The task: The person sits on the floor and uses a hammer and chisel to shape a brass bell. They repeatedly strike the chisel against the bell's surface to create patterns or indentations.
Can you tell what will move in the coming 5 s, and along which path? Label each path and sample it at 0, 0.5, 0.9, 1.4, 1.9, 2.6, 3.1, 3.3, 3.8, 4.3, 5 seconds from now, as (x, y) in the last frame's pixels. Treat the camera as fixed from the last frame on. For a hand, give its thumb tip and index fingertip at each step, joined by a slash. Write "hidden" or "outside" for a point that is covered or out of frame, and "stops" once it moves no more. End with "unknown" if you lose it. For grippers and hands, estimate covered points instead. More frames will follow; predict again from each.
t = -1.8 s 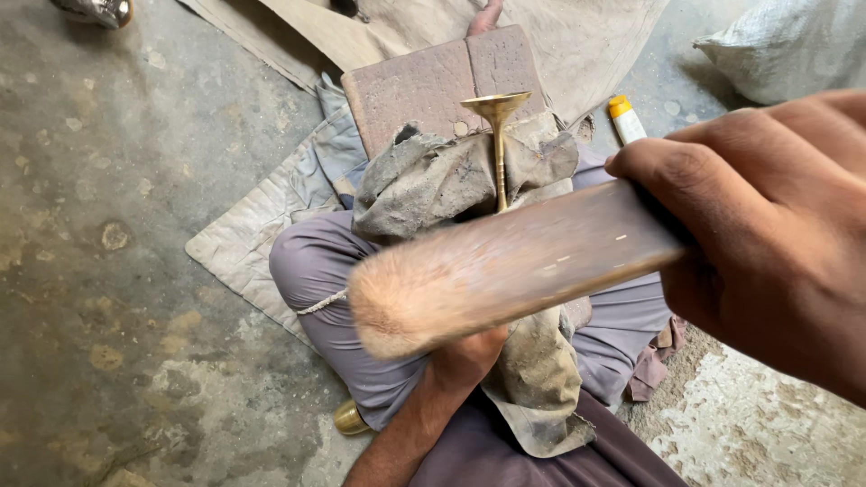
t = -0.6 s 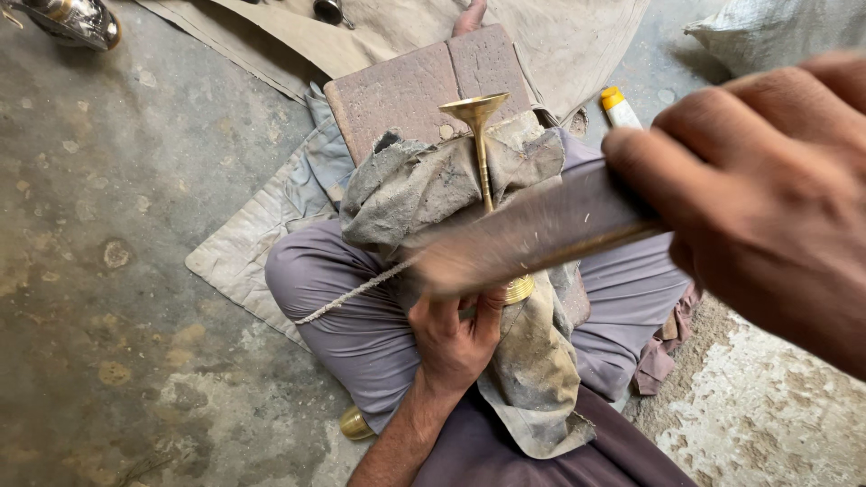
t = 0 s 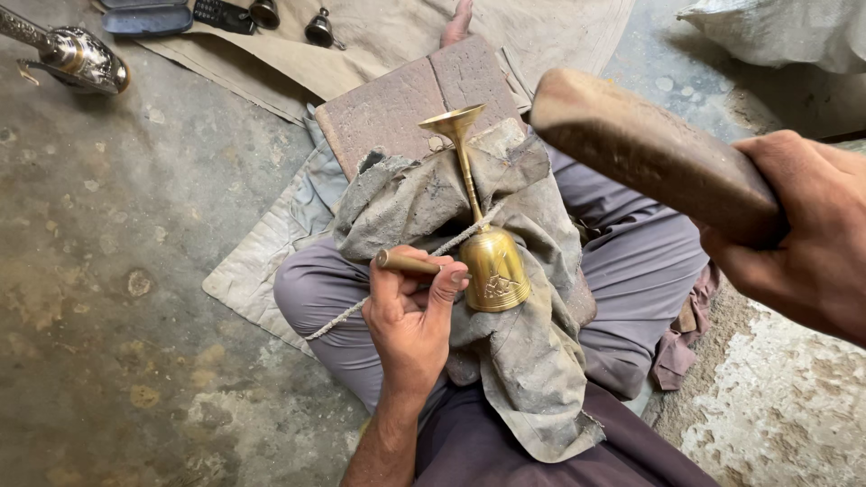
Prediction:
flat wooden mallet stick: (710, 180) (753, 207) (742, 199) (684, 181) (686, 209) (729, 212) (689, 265) (691, 267) (690, 271) (696, 252) (565, 218)
small metal chisel: (421, 266) (471, 251) (522, 260) (523, 261) (548, 253) (582, 243) (595, 253) (601, 256) (600, 256) (477, 249) (470, 275)
left hand: (456, 271)/(430, 259) (505, 266)/(478, 230) (544, 279)/(529, 243) (546, 278)/(528, 253) (553, 275)/(531, 252) (584, 271)/(580, 230) (583, 278)/(587, 246) (581, 278)/(590, 247) (589, 278)/(593, 245) (505, 267)/(486, 234) (494, 281)/(478, 265)
right hand: (708, 224)/(726, 161) (707, 245)/(740, 195) (732, 206)/(760, 168) (692, 198)/(685, 156) (713, 214)/(703, 163) (723, 225)/(740, 194) (684, 275)/(688, 244) (689, 274)/(696, 250) (677, 280)/(692, 256) (665, 296)/(698, 254) (608, 199)/(568, 139)

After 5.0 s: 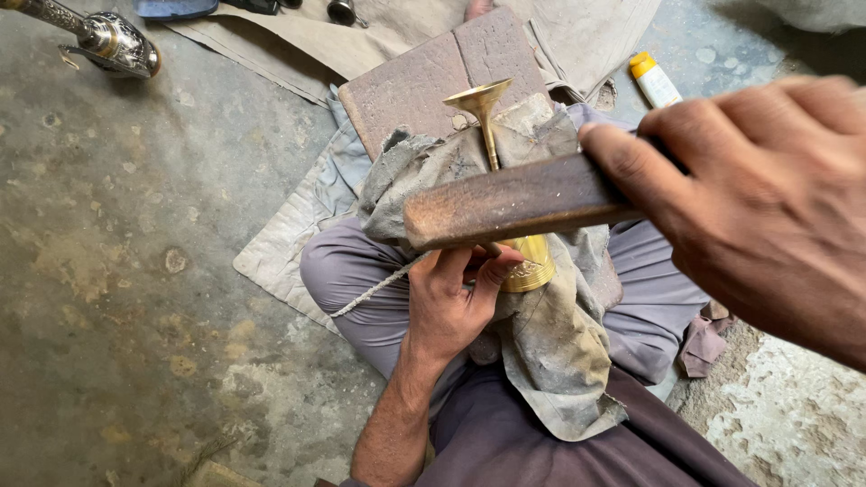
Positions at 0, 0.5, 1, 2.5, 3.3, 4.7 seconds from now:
flat wooden mallet stick: (595, 188) (602, 191) (595, 202) (554, 187) (610, 194) (727, 192)
small metal chisel: (492, 250) hidden hidden hidden hidden (554, 192)
left hand: (517, 256)/(501, 240) (515, 261)/(504, 236) (496, 258)/(487, 237) (502, 271)/(493, 258) (521, 269)/(508, 249) (578, 214)/(548, 166)
right hand: (643, 168)/(601, 102) (667, 183)/(630, 129) (661, 195)/(622, 131) (569, 150)/(556, 117) (667, 177)/(635, 119) (678, 235)/(693, 217)

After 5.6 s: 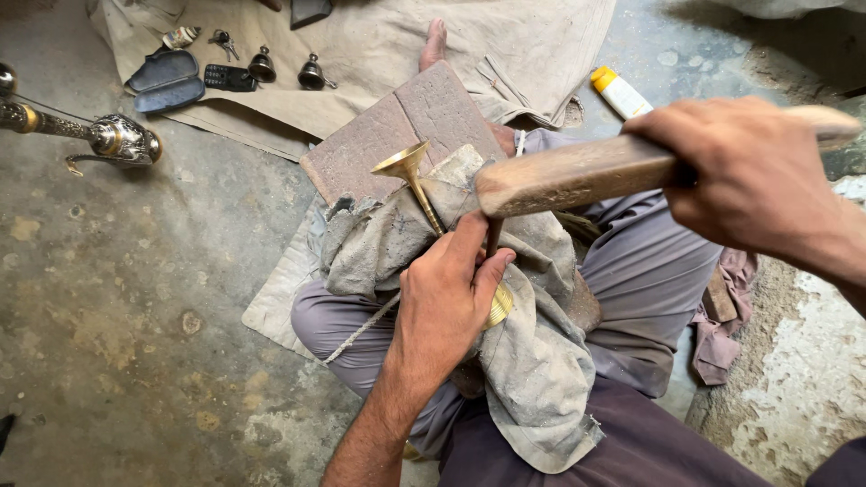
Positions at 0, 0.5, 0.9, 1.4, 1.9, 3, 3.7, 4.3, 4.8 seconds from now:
flat wooden mallet stick: (656, 160) (668, 175) (666, 111) (665, 115) (654, 175) (701, 168) (712, 175) (700, 207) (724, 201)
small metal chisel: (492, 237) (483, 225) (478, 230) (487, 225) (502, 231) (508, 233) (510, 242) (510, 255) (510, 267)
left hand: (511, 252)/(487, 212) (505, 248)/(481, 213) (500, 248)/(473, 214) (503, 252)/(479, 212) (504, 258)/(493, 221) (507, 265)/(499, 227) (510, 273)/(502, 232) (495, 278)/(505, 241) (484, 284)/(507, 249)
right hand: (671, 165)/(643, 131) (685, 188)/(664, 144) (630, 190)/(631, 143) (642, 182)/(635, 137) (655, 223)/(643, 173) (657, 235)/(662, 208) (662, 240)/(672, 207) (684, 237)/(698, 191) (689, 234)/(700, 188)

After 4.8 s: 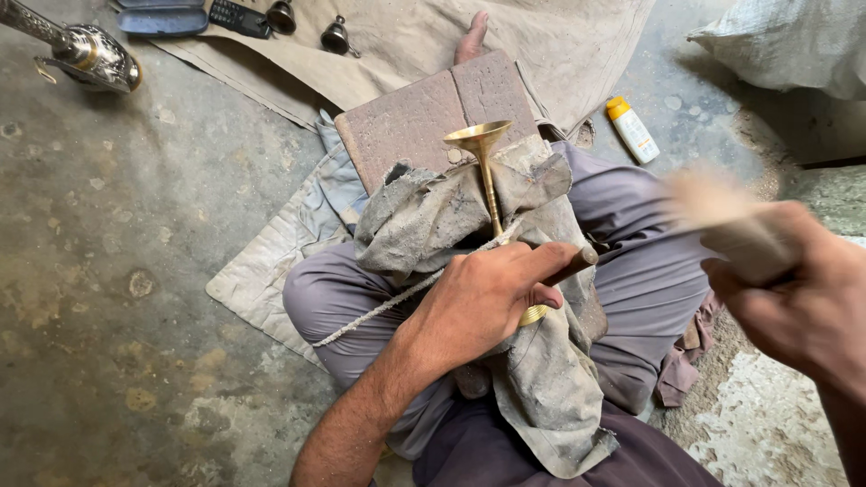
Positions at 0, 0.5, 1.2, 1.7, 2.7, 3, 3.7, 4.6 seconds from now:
flat wooden mallet stick: (751, 243) (719, 233) (586, 133) (549, 162) (566, 178) (554, 172) (572, 193) (605, 198)
small metal chisel: (567, 271) (478, 252) (478, 257) (465, 263) (469, 279) (466, 275) (481, 278) (479, 278)
left hand: (533, 284)/(570, 252) (501, 268)/(483, 244) (502, 271)/(484, 252) (495, 275)/(477, 262) (493, 282)/(474, 269) (497, 282)/(475, 274) (506, 283)/(485, 276) (509, 284)/(489, 272)
right hand: (712, 268)/(730, 228) (701, 265)/(719, 196) (625, 155)/(609, 86) (597, 152)/(573, 111) (607, 148)/(579, 114) (617, 161)/(591, 113) (641, 170)/(589, 124) (686, 189)/(667, 128)

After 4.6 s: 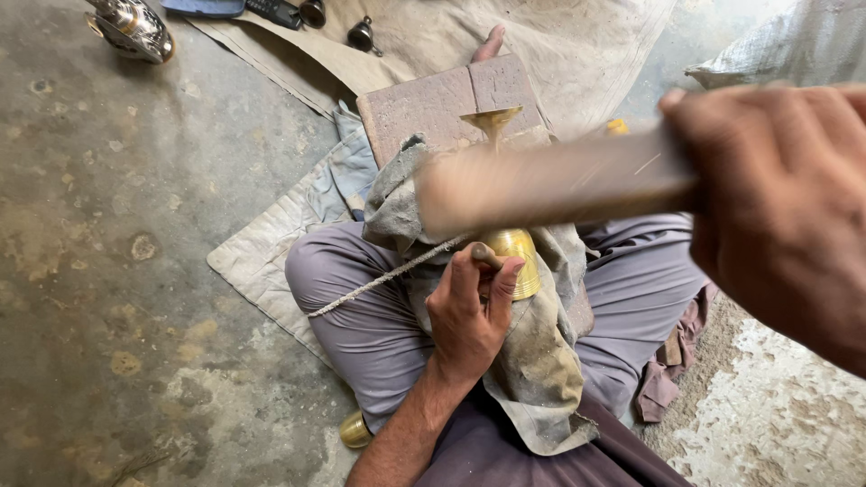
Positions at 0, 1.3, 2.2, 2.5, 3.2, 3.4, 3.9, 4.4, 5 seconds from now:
flat wooden mallet stick: (622, 173) (676, 318) (688, 338) (679, 323) (704, 213) (692, 222) (700, 226) (709, 208) (706, 261)
small metal chisel: (491, 260) (497, 264) (498, 249) (548, 225) (573, 248) (580, 247) (569, 254) (551, 270) (526, 273)
left hand: (520, 266)/(501, 255) (518, 291)/(496, 244) (525, 264)/(500, 243) (578, 242)/(550, 213) (593, 268)/(569, 236) (597, 270)/(579, 229) (589, 276)/(568, 242) (579, 284)/(551, 264) (550, 301)/(537, 280)
right hand: (694, 170)/(682, 109) (648, 314)/(646, 313) (656, 339)/(659, 340) (648, 326)/(655, 322) (724, 233)/(725, 176) (707, 239)/(703, 196) (723, 248)/(712, 201) (743, 249)/(727, 198) (739, 261)/(739, 204)

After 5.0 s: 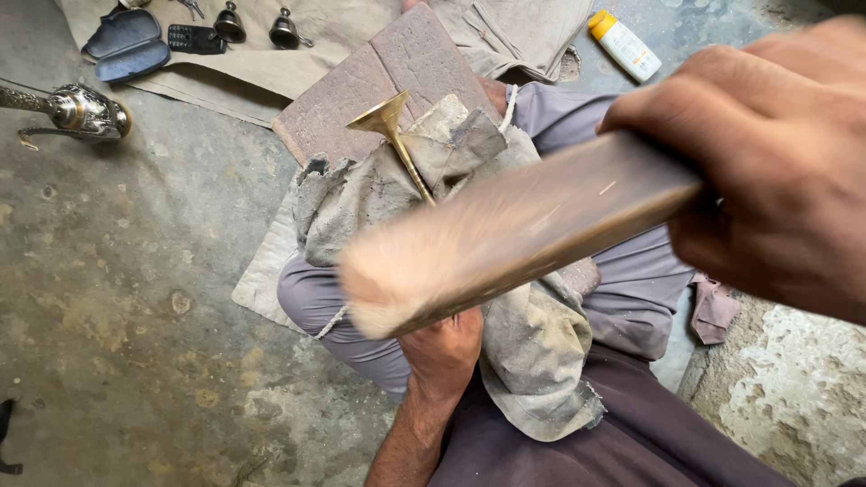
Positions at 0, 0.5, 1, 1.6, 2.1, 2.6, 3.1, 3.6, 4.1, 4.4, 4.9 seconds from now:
flat wooden mallet stick: (602, 193) (656, 218) (700, 131) (633, 135) (663, 162) (687, 213) (711, 187) (639, 136) (607, 195) (647, 126) (661, 132)
small metal chisel: (434, 254) (417, 261) (466, 233) (476, 227) (503, 227) (509, 231) (448, 245) (454, 254) (462, 236) (467, 225) (481, 233)
left hand: (477, 271)/(450, 256) (465, 255)/(436, 247) (495, 246)/(469, 211) (500, 247)/(471, 203) (526, 253)/(503, 205) (519, 250)/(513, 206) (478, 247)/(450, 232) (483, 246)/(457, 225) (476, 260)/(456, 247) (496, 241)/(466, 214) (507, 238)/(480, 211)
right hand: (655, 175)/(617, 106) (726, 205)/(690, 146) (723, 136)/(699, 77) (662, 165)/(637, 111) (675, 183)/(655, 142) (705, 219)/(692, 182) (688, 206)/(702, 158) (631, 131)/(619, 92) (630, 163)/(599, 107) (687, 124)/(658, 86) (709, 133)/(672, 82)

